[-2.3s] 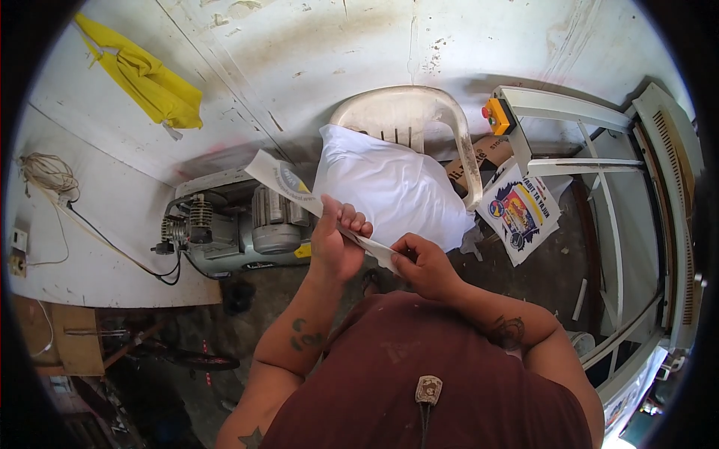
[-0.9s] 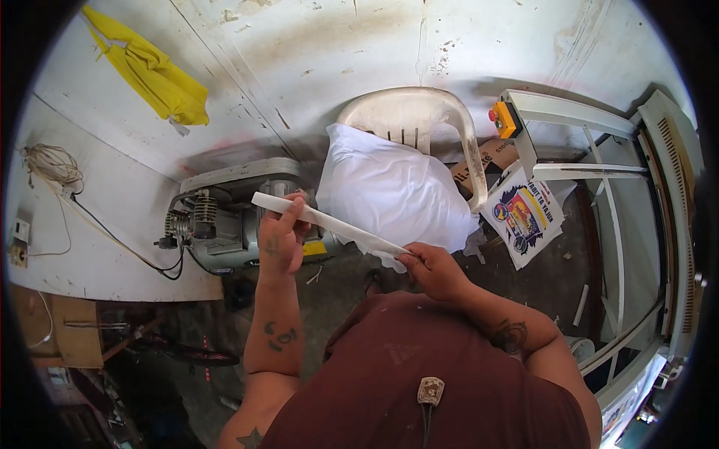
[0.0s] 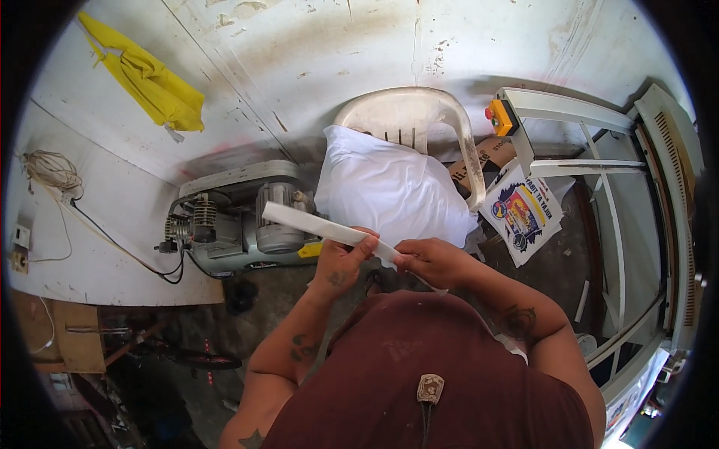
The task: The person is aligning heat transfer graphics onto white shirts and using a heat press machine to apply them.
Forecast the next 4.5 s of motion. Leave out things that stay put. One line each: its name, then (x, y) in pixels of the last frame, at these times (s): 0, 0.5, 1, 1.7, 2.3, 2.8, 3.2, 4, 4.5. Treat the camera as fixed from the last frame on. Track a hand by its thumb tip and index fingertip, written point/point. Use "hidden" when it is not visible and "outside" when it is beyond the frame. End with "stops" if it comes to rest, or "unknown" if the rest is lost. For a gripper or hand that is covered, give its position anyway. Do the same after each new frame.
folded white paper strip: (355, 238) (355, 243) (355, 239) (385, 234) (371, 254) (347, 288) (358, 308) (385, 181) (384, 180)
left hand: (371, 239)/(374, 237) (359, 238)/(366, 232) (340, 231)/(348, 221) (284, 228)/(281, 197) (370, 259)/(383, 246) (407, 250)/(420, 252) (424, 243)/(426, 255) (367, 149)/(386, 143) (349, 159)/(365, 148)
right hand: (399, 255)/(402, 265) (405, 255)/(398, 253) (427, 251)/(418, 245) (474, 205)/(470, 206) (462, 220)/(444, 219) (448, 232)/(431, 231) (439, 231)/(424, 231) (393, 204)/(396, 188) (402, 197)/(402, 195)

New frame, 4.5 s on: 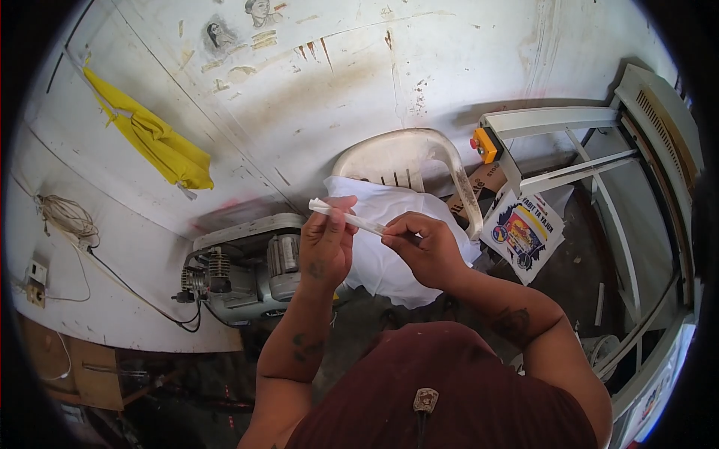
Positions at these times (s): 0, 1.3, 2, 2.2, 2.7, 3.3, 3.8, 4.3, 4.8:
folded white paper strip: (371, 227) (360, 227) (342, 216) (329, 210) (311, 207) (286, 218) (289, 223) (328, 240) (325, 242)
left hand: (338, 213)/(352, 201) (354, 224)/(359, 221) (386, 232)/(388, 229) (375, 230)/(377, 226) (372, 236)/(372, 231) (331, 225)/(332, 223) (314, 232)/(315, 229) (294, 240)/(298, 226) (290, 230)/(297, 224)
right hand: (388, 239)/(389, 238) (396, 248)/(398, 244) (399, 247)/(404, 245) (399, 250)/(402, 247) (394, 253)/(397, 251) (386, 255)/(390, 246) (385, 246)/(385, 244) (407, 265)/(404, 263) (412, 270)/(408, 267)

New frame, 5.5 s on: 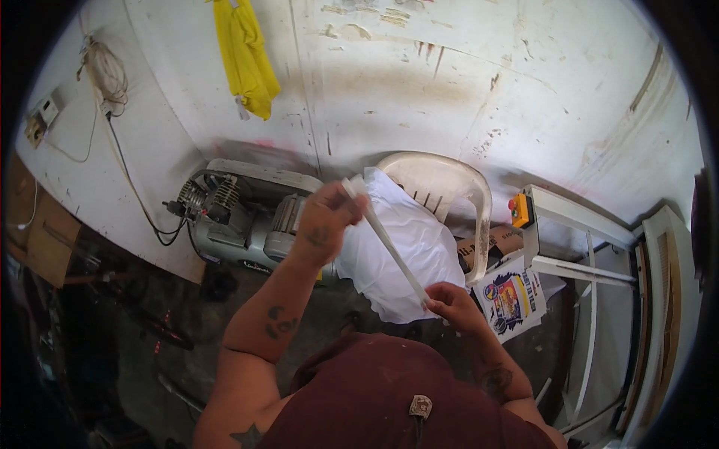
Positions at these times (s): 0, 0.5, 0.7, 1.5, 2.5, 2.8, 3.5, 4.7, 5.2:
folded white paper strip: (395, 256) (417, 247) (426, 249) (414, 258) (417, 252) (432, 259) (608, 309) (678, 187) (674, 162)
left hand: (362, 200)/(361, 200) (404, 227)/(405, 230) (417, 245)/(419, 242) (403, 257)/(410, 251) (418, 248)/(418, 248) (428, 246)/(428, 251) (579, 241)/(574, 244) (596, 127)/(598, 113) unknown
right hand: (429, 298)/(427, 290) (422, 267)/(421, 267) (429, 260)/(429, 254) (421, 264)/(422, 257) (425, 260)/(424, 258) (440, 267)/(438, 268) (598, 261)/(595, 259) (671, 149)/(669, 147) (669, 144)/(668, 142)

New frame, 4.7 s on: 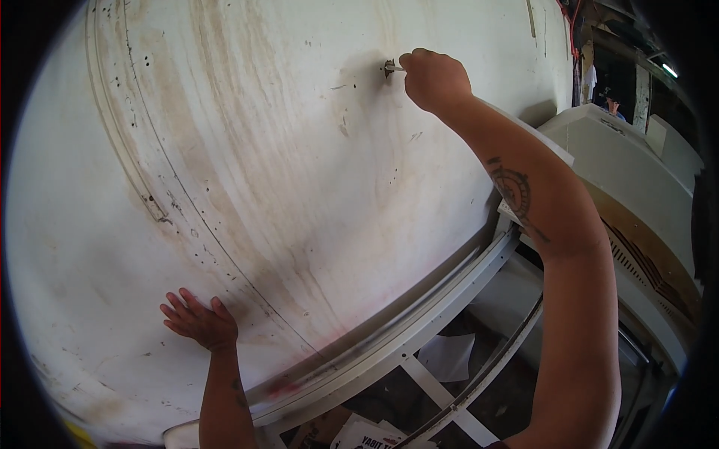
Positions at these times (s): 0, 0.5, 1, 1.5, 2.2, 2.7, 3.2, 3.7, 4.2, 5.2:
folded white paper strip: (511, 119) (452, 85) (393, 61) (399, 65) (407, 71) (407, 72) (404, 67) (419, 69) (414, 68) (422, 67)
right hand: (419, 72)/(415, 72) (408, 68)/(405, 69) (409, 67)/(406, 65) (404, 67)/(397, 57) (433, 71)/(433, 73) (433, 88)/(438, 80) (431, 74)/(433, 72) (444, 77)/(454, 77) (433, 70)/(434, 70) (407, 80)/(413, 76)

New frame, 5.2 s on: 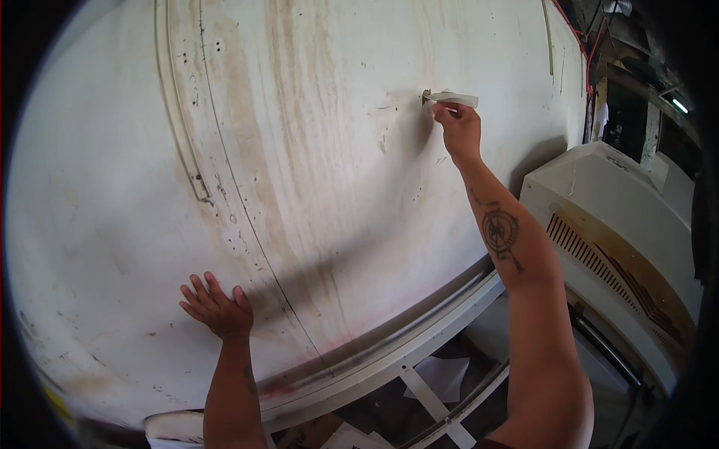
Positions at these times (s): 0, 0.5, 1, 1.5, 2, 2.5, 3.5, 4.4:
folded white paper strip: (454, 99) (450, 97) (448, 105) (446, 108) (445, 106) (443, 103) (438, 102) (443, 99)
right hand: (440, 110)/(445, 106) (436, 95)/(437, 97) (435, 101)/(436, 98) (433, 103)/(436, 99) (434, 105)/(436, 99) (435, 102)/(437, 98) (434, 98)/(433, 92) (437, 100)/(432, 94)

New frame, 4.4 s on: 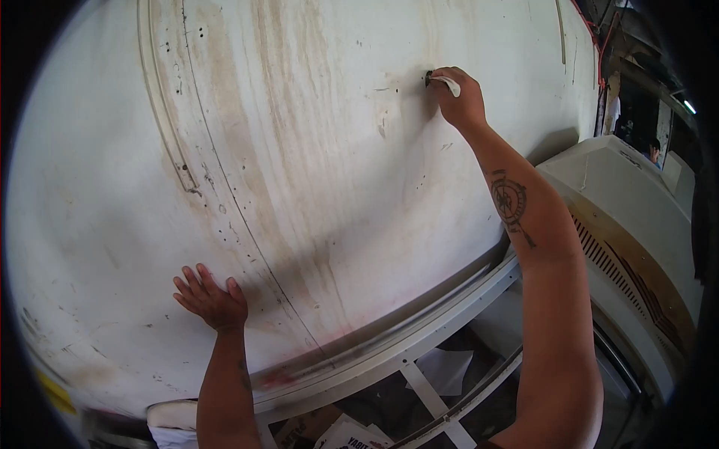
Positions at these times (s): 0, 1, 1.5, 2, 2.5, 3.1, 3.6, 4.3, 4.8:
folded white paper strip: (446, 81) (444, 80) (451, 81) (451, 81) (451, 81) (450, 83) (459, 91) stops
right hand: (439, 82)/(434, 76) (436, 80)/(433, 75) (421, 112)/(430, 120) (380, 121)/(400, 144) (396, 124)/(411, 146) (439, 86)/(439, 85) (415, 164)/(433, 147) outside unknown

